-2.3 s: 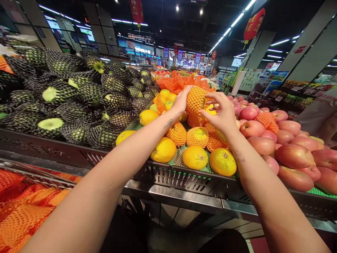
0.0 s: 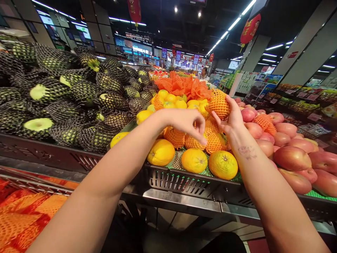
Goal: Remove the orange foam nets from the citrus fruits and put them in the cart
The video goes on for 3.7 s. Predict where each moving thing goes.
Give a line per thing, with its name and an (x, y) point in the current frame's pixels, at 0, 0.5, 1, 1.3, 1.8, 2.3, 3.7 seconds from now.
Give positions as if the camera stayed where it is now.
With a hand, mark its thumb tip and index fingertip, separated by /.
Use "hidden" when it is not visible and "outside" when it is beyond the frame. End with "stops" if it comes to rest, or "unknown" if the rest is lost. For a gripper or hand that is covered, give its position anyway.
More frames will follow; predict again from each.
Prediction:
orange in foam net: (219, 104) (217, 105) (218, 106) (216, 107) (217, 107) (214, 106) (193, 159)
bare yellow orange: (194, 161) (199, 162) (188, 92) hidden hidden hidden hidden
left hand: (204, 145)/(200, 135) (190, 170)/(205, 156) (191, 104)/(188, 82) (178, 109)/(176, 92) (197, 115)/(196, 107) (192, 152)/(206, 138) (173, 103)/(163, 96)
right hand: (225, 95)/(222, 98) (224, 97)/(223, 98) (224, 98)/(220, 99) (221, 100)/(220, 100) (220, 100)/(220, 100) (212, 104)/(220, 101) (190, 135)/(188, 125)

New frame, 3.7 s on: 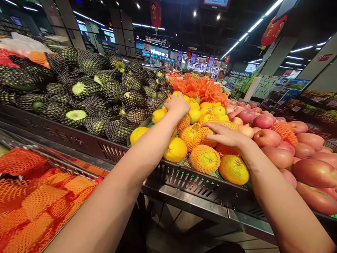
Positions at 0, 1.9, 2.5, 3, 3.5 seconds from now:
large yellow orange: hidden hidden (206, 103) (213, 114) (214, 115)
orange foam net: hidden (218, 111) (234, 103) (239, 112) (221, 116)
right hand: (203, 137)/(201, 127) (225, 101)/(212, 104) (242, 94)/(232, 93) (250, 95)/(229, 96) (222, 108)/(226, 107)

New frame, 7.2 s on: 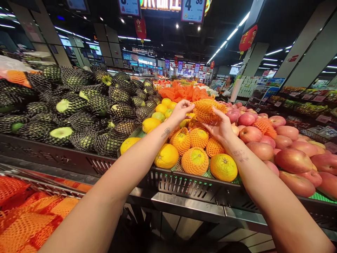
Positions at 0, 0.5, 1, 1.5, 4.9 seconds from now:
large yellow orange: (207, 112) (202, 110) (202, 111) (198, 108) (184, 117)
orange foam net: (209, 112) (203, 110) (203, 110) (198, 107) (184, 117)
left hand: (196, 105)/(190, 107) (197, 98)/(192, 106) (193, 115)/(195, 103) (201, 119)/(197, 98) unknown
right hand: (211, 108)/(207, 107) (207, 113)/(203, 107) (201, 113)/(202, 107) (207, 105)/(208, 109) (181, 126)/(185, 108)

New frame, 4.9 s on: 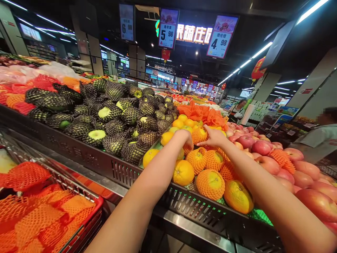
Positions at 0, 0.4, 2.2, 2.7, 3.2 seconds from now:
large yellow orange: (200, 136) (199, 136) (192, 128) hidden hidden
orange foam net: (200, 136) (199, 136) (192, 128) hidden hidden
bare orange: hidden hidden (173, 110) (162, 105) (166, 105)
right hand: (197, 144)/(202, 127) (197, 146)/(201, 129) (184, 134)/(197, 124) (175, 136)/(177, 123) (188, 129)/(193, 115)

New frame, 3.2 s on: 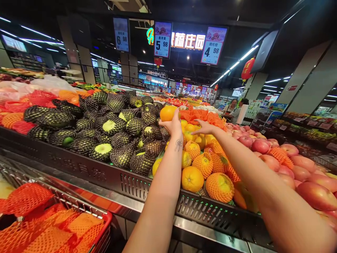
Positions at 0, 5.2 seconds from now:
left hand: (176, 110)/(163, 113) outside

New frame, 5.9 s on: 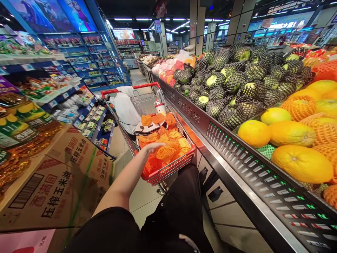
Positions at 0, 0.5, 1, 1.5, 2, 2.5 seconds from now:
bunch of orange foam nets: (166, 151) (232, 132) outside outside outside hidden

